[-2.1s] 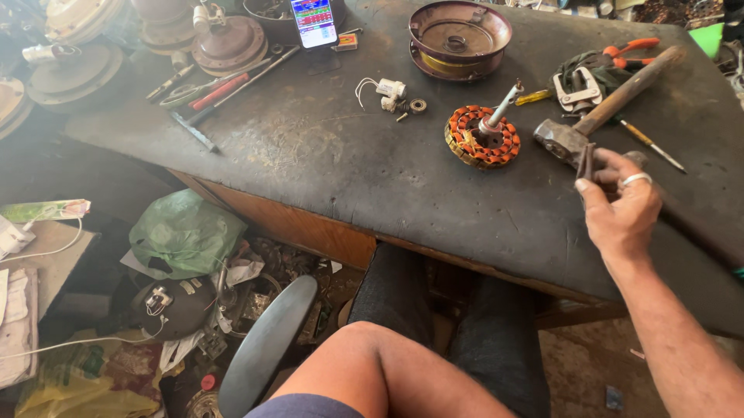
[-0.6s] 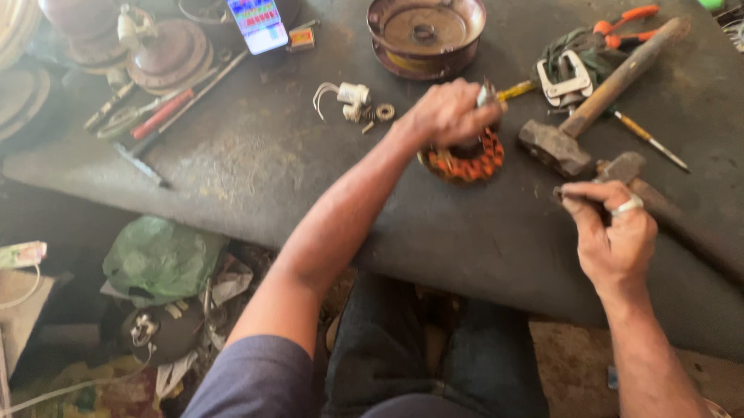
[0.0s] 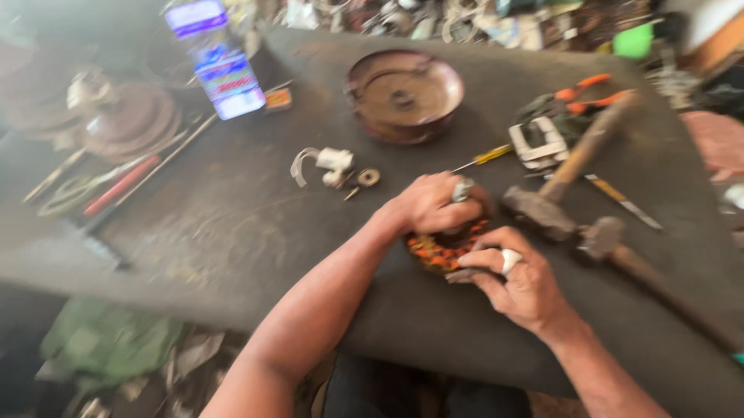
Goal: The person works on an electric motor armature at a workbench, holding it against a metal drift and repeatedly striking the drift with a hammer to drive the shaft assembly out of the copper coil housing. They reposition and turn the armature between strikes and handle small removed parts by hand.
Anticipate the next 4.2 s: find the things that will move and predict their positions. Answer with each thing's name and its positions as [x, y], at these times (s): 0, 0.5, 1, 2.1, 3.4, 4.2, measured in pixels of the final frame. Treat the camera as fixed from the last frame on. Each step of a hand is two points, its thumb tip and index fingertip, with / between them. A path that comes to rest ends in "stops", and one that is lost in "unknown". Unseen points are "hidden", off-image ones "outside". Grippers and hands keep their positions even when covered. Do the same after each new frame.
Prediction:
copper-wound motor armature with shaft: [448, 242] [463, 239] [507, 249] [441, 254] [438, 244] [441, 254]
folded piece of dark sandpaper: [465, 274] [488, 272] [558, 266] [460, 284] [433, 269] [428, 267]
left hand: [473, 211]/[487, 211] [475, 198]/[495, 204] [469, 239]/[491, 198] [458, 232]/[433, 225] [449, 232]/[428, 219] [447, 236]/[426, 221]
right hand: [473, 274]/[470, 260] [485, 269]/[488, 253] [544, 265]/[552, 256] [452, 279]/[466, 273] [443, 275]/[447, 278] [436, 274]/[444, 273]

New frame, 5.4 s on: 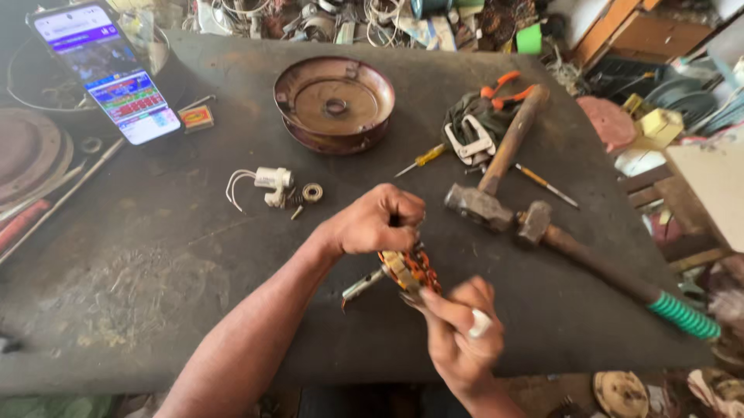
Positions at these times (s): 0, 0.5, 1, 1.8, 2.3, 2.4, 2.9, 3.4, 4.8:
copper-wound motor armature with shaft: [408, 268] [400, 260] [400, 261] [400, 251] [410, 256] [418, 262] [494, 324] [498, 321] [474, 309]
folded piece of dark sandpaper: [416, 300] [402, 277] [394, 280] [491, 296] [563, 285] [570, 290] [573, 308] [580, 294] [503, 321]
left hand: [408, 237]/[384, 226] [412, 243]/[393, 232] [408, 243]/[387, 232] [402, 214]/[375, 215] [413, 212]/[395, 224] [419, 219]/[408, 230] [467, 274]/[467, 289] [474, 290]/[476, 288] [481, 309]/[459, 266]
right hand: [409, 289]/[416, 288] [412, 280]/[415, 277] [408, 289]/[415, 290] [492, 299]/[504, 298] [567, 286]/[570, 282] [573, 289]/[575, 281] [577, 309]/[578, 303] [587, 307]/[586, 275] [497, 326]/[505, 312]

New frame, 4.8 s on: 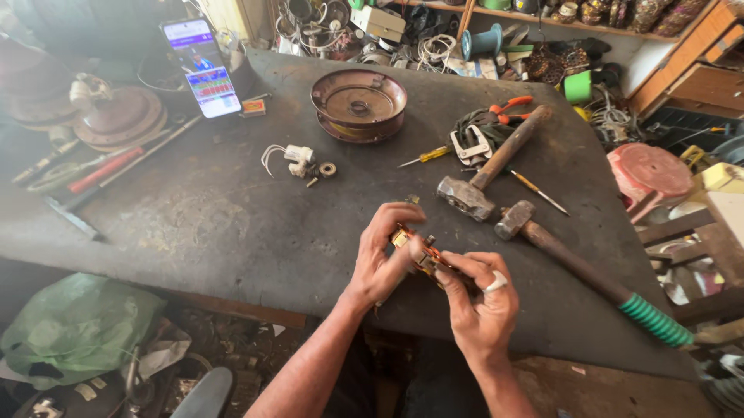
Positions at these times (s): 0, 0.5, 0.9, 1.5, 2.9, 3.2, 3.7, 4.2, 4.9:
folded piece of dark sandpaper: [445, 267] [423, 255] [434, 271] [433, 275] [430, 285] [433, 291] [450, 275] [425, 276] [418, 268]
left hand: [423, 248]/[414, 214] [438, 283]/[400, 213] [444, 278]/[410, 214] [440, 278]/[414, 224] [445, 290]/[410, 227] [445, 285]/[412, 230] [446, 291]/[413, 227] [441, 277]/[409, 220] [431, 268]/[407, 218]
right hand: [440, 272]/[448, 259] [431, 259]/[431, 243] [431, 266]/[435, 245] [420, 270]/[435, 261] [417, 278]/[431, 266] [417, 280]/[432, 266] [446, 279]/[453, 267] [422, 276]/[435, 280] [418, 270]/[422, 281]

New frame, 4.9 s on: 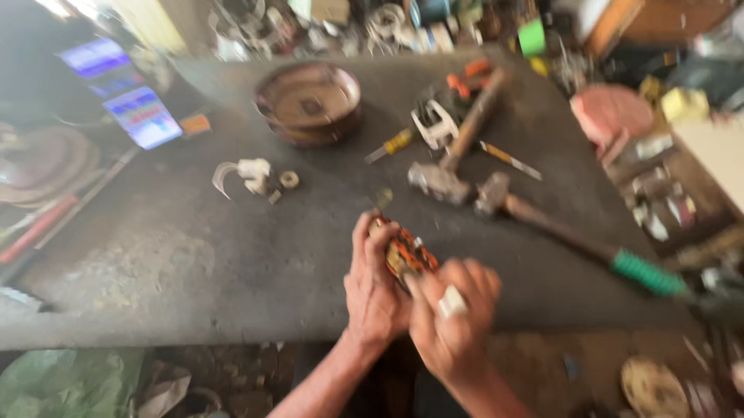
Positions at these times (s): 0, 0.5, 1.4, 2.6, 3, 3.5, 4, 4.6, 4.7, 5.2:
copper-wound motor armature with shaft: [406, 255] [409, 256] [399, 246] [402, 249] [407, 258] [404, 252] [396, 242] [400, 248] [407, 259] [402, 249]
folded piece of dark sandpaper: [413, 279] [418, 279] [401, 262] [403, 269] [417, 285] [410, 273] [394, 260] [399, 267] [415, 284] [414, 275]
right hand: [413, 280]/[419, 292] [410, 271]/[414, 278] [408, 272]/[416, 279] [404, 275]/[409, 274] [408, 278]/[414, 277] [407, 275]/[414, 278] [400, 275]/[406, 280] [398, 276]/[405, 273] [404, 275]/[408, 273] [415, 273]/[425, 279]

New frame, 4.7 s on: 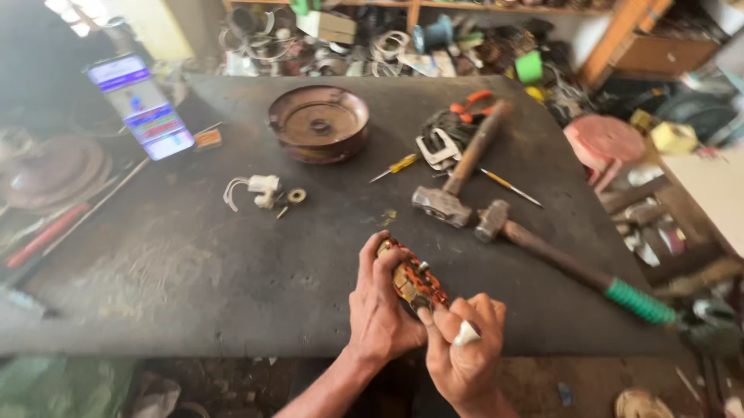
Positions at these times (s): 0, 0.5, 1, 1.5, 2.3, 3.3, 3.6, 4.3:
copper-wound motor armature with shaft: [414, 280] [410, 270] [396, 260] [389, 263] [394, 269] [397, 261] [408, 253] [391, 269]
folded piece of dark sandpaper: [423, 305] [420, 296] [411, 275] [389, 281] [405, 289] [488, 292] [466, 271] [408, 253]
left hand: [433, 297]/[398, 247] [436, 299]/[404, 253] [423, 303]/[395, 254] [417, 291]/[385, 247] [420, 289]/[384, 242] [416, 275]/[384, 249] [427, 259]/[400, 234] [388, 230]/[401, 222]
right hand: [412, 296]/[417, 295] [421, 294]/[431, 301] [410, 286]/[416, 292] [395, 290]/[400, 293] [398, 282]/[404, 291] [492, 293]/[492, 284] [465, 276]/[469, 273] [407, 258]/[413, 258]

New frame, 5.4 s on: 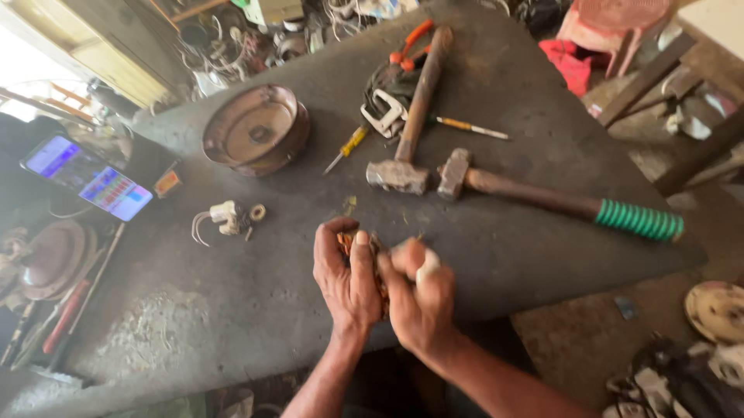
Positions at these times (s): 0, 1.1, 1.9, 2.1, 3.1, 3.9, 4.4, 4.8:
copper-wound motor armature with shaft: [367, 261] [370, 264] [365, 257] [364, 258] [364, 266] [351, 261] [354, 254] [354, 253]
folded piece of dark sandpaper: [385, 255] [384, 244] [378, 244] [378, 234] [459, 245] [502, 228] [494, 252] [469, 241]
left hand: [358, 233]/[352, 224] [358, 227]/[353, 220] [354, 224]/[350, 220] [354, 224]/[349, 221] [351, 211]/[355, 213] [381, 278]/[346, 217] [382, 270]/[344, 209] [382, 271]/[344, 210]
right hand: [387, 268]/[394, 285] [388, 254]/[398, 272] [383, 261]/[390, 283] [384, 253]/[388, 270] [456, 256]/[455, 244] [539, 232]/[517, 215] [499, 281]/[509, 238] [468, 257]/[490, 212]

